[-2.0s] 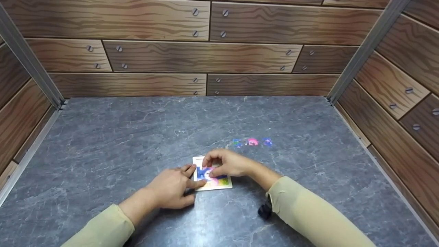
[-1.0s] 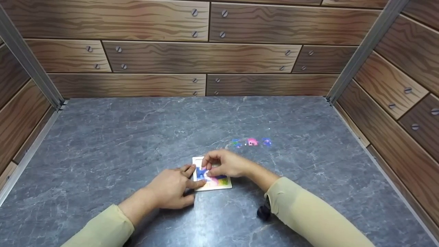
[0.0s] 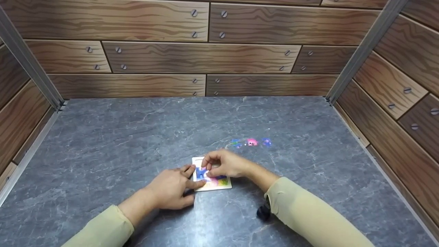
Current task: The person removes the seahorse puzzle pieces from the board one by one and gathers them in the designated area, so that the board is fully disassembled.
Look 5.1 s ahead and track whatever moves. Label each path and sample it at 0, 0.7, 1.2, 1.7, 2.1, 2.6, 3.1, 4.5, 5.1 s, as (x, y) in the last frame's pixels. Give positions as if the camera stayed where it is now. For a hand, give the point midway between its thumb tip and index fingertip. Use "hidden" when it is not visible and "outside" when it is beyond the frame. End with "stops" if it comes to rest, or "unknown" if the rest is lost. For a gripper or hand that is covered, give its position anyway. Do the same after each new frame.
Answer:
blue puzzle piece with white tab: (202, 174) (202, 175) (202, 175) (202, 175) (202, 175) (202, 172) (201, 167) (237, 156) (241, 157)
right hand: (213, 174) (212, 175) (213, 176) (212, 177) (212, 175) (212, 174) (212, 168) (246, 159) (250, 160)

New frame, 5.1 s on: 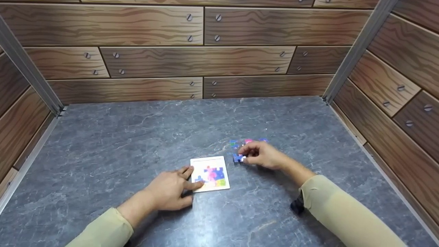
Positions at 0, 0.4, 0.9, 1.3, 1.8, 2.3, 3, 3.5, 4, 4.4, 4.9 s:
right hand: (248, 161) (246, 161) (247, 161) (247, 161) (247, 161) (247, 161) (247, 160) (247, 160) (241, 161) (224, 168) (217, 171)

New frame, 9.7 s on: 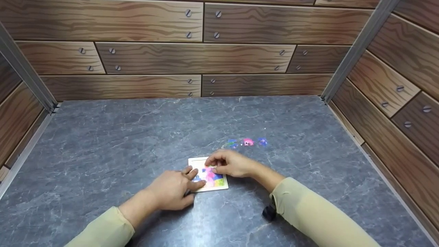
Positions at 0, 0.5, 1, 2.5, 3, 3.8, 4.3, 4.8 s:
pink puzzle piece: (209, 172) (209, 173) (209, 173) (209, 172) (209, 171) (208, 167) (209, 163) (219, 157)
right hand: (216, 171) (216, 170) (215, 173) (215, 173) (215, 172) (215, 168) (216, 164) (227, 159)

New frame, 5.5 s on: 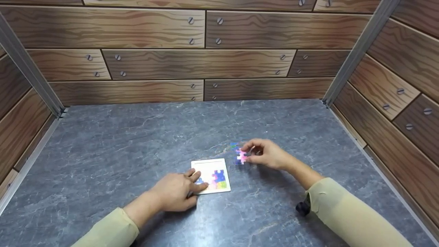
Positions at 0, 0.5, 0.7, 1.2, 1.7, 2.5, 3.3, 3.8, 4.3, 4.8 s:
pink puzzle piece: (242, 156) (251, 157) (252, 158) stops
right hand: (250, 159) (259, 160) (261, 160) (262, 161) (262, 162) (262, 162) (262, 162) (262, 161) (262, 159) (252, 158)

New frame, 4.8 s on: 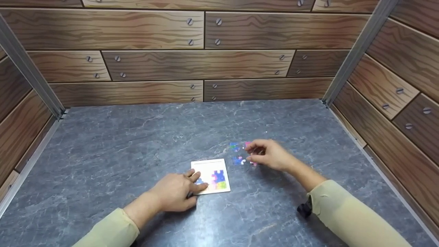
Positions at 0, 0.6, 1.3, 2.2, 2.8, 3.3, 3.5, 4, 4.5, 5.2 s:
right hand: (252, 158) (228, 168) (224, 176) stops

